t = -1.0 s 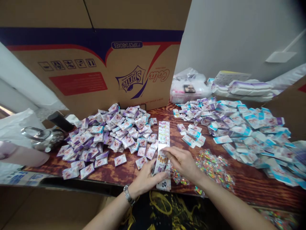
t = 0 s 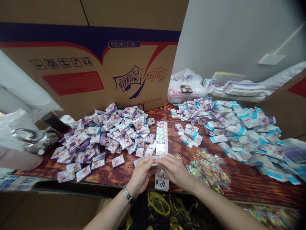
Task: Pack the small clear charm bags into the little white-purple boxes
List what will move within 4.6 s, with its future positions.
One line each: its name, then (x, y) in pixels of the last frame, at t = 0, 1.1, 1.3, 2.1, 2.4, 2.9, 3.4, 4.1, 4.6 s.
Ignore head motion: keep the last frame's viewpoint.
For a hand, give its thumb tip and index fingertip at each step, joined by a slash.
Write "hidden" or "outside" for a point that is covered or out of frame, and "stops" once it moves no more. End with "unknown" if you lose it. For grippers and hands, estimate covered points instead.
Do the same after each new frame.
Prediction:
colorful sticker strip: (156, 161) (176, 137) (179, 135) (179, 155) (179, 153) (164, 157) (159, 159) hidden hidden
small white-purple box: (180, 129) (175, 130) (182, 140) (166, 138) (160, 150) (158, 160) (154, 161) (156, 161) (157, 161)
left hand: (155, 158)/(158, 161) (171, 158)/(173, 153) (175, 150)/(178, 142) (165, 141)/(164, 134) (158, 156)/(157, 146) (155, 165)/(158, 152) stops
right hand: (161, 165)/(155, 164) (173, 132)/(173, 130) (181, 136)/(180, 137) (180, 157)/(181, 157) (179, 154)/(180, 154) (169, 158)/(164, 156) (166, 166)/(158, 164) (165, 161)/(160, 157) (161, 157)/(164, 155)

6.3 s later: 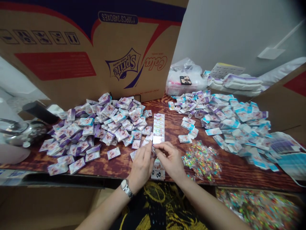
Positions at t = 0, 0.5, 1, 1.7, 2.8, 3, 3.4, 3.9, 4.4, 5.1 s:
colorful sticker strip: (159, 141) (159, 141) (159, 148) (158, 149) (152, 154) (154, 153) (157, 152) (166, 148) (177, 136) (178, 148)
small white-purple box: (153, 149) (141, 133) hidden hidden hidden hidden hidden hidden hidden hidden
small white-blue box: (185, 139) (185, 139) (185, 139) (185, 139) (185, 139) (185, 139) (185, 139) (185, 139) (175, 144) (168, 132)
left hand: (151, 156)/(152, 140) (140, 140)/(139, 125) (151, 151)/(153, 138) (152, 148)/(162, 153) (157, 158)/(159, 149) (153, 153)/(156, 150) (160, 156)/(161, 151) (163, 151)/(163, 150) (175, 151)/(176, 141) (166, 136)/(165, 125)
right hand: (158, 149)/(154, 148) (157, 148)/(155, 138) (160, 139)/(158, 126) (161, 147)/(155, 141) (159, 159)/(151, 154) (160, 162)/(152, 158) (162, 151)/(157, 148) (166, 151)/(165, 154) (180, 136)/(179, 138) (179, 149)/(177, 148)

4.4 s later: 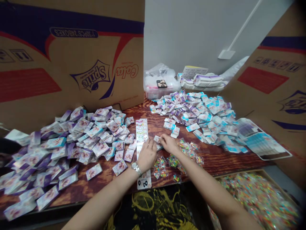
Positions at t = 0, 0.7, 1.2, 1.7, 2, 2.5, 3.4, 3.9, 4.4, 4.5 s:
colorful sticker strip: (157, 139) (160, 151) (155, 143) (154, 144) (144, 151) (139, 158) hidden hidden hidden hidden
small white-blue box: (158, 147) (148, 137) (134, 147) (135, 152) (137, 156) (136, 161) (137, 159) (138, 155) (138, 160) (140, 157)
left hand: (158, 155)/(157, 144) (146, 142)/(143, 131) (135, 154)/(132, 143) (132, 158)/(130, 147) (134, 163)/(136, 150) (135, 166)/(139, 152) (135, 164)/(138, 151) (134, 165)/(137, 150) (138, 165)/(141, 153) (137, 165)/(140, 154)
right hand: (161, 138)/(161, 140) (163, 151)/(161, 151) (158, 142)/(157, 143) (155, 144)/(156, 144) (148, 151)/(145, 153) (143, 161)/(138, 164) (143, 161)/(138, 157) (141, 163)/(137, 159) (143, 160)/(138, 159) (142, 159)/(141, 152)

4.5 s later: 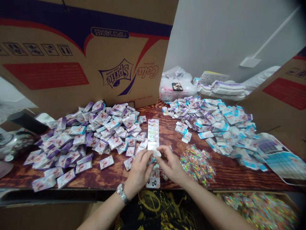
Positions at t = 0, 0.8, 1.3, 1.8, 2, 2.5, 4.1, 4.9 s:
colorful sticker strip: (153, 146) (153, 146) (153, 146) (153, 154) (153, 154) (145, 159) (158, 153) (170, 148)
small white-blue box: (155, 155) (152, 158) (119, 122) hidden hidden hidden hidden hidden
small white-blue box: (181, 130) (181, 130) (181, 130) (181, 130) (181, 130) (181, 130) (181, 130) (166, 142)
small white-purple box: (182, 125) (182, 125) (182, 125) (182, 125) (182, 125) (182, 125) (182, 125) (168, 132)
small white-blue box: (186, 137) (186, 137) (186, 137) (186, 137) (186, 137) (186, 137) (186, 137) (177, 148)
left hand: (151, 163)/(155, 153) (150, 162)/(151, 146) (123, 132)/(120, 119) (152, 168)/(156, 155) (158, 177)/(159, 167) (146, 151)/(148, 151) (158, 155)/(156, 151) (166, 152)/(171, 149)
right hand: (157, 158)/(156, 151) (157, 157)/(152, 154) (157, 145)/(154, 137) (153, 150)/(151, 138) (154, 147)/(150, 141) (155, 169)/(144, 166) (161, 155)/(160, 157) (171, 135)/(169, 134)

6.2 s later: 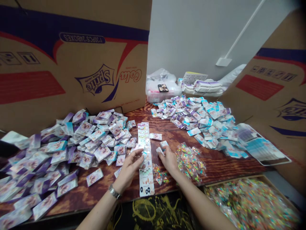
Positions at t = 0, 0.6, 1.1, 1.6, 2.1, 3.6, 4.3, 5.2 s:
colorful sticker strip: (160, 151) (160, 152) (155, 150) (144, 162) hidden hidden hidden hidden
small white-blue box: (140, 151) (142, 161) (136, 165) (135, 170) (137, 170) (143, 163) (141, 164) (61, 125)
left hand: (143, 156)/(144, 150) (142, 159)/(144, 152) (137, 160)/(140, 158) (133, 160)/(141, 164) (136, 160)/(142, 165) (139, 172)/(145, 159) (140, 169)/(139, 153) (94, 140)/(93, 125)
right hand: (159, 152)/(161, 149) (160, 149)/(161, 149) (156, 151)/(156, 146) (151, 163)/(144, 164) (148, 161)/(144, 160) (147, 163)/(145, 156) (146, 167)/(138, 158) (142, 158)/(137, 147)

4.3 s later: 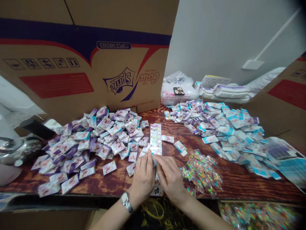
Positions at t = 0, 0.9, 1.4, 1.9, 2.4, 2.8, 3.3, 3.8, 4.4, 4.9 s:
colorful sticker strip: (156, 151) (156, 151) (156, 159) (156, 160) (161, 161) (168, 171) (167, 170) (166, 170) (184, 168) (177, 187)
small white-blue box: (154, 162) (91, 118) hidden hidden hidden hidden hidden hidden hidden hidden
left hand: (152, 167)/(153, 152) (114, 134)/(114, 121) (160, 184)/(161, 169) (160, 186)/(161, 171) (152, 158)/(164, 165) (157, 155)/(166, 159) (168, 168)/(170, 167) (163, 165)/(166, 165) (176, 167)/(176, 161) (180, 147)/(183, 147)
right hand: (160, 166)/(153, 157) (154, 158)/(151, 146) (155, 156)/(152, 141) (155, 154)/(151, 147) (167, 153)/(161, 150) (179, 176)/(170, 170) (174, 163)/(166, 155) (169, 175)/(162, 173) (183, 170)/(181, 172) (177, 184)/(178, 188)

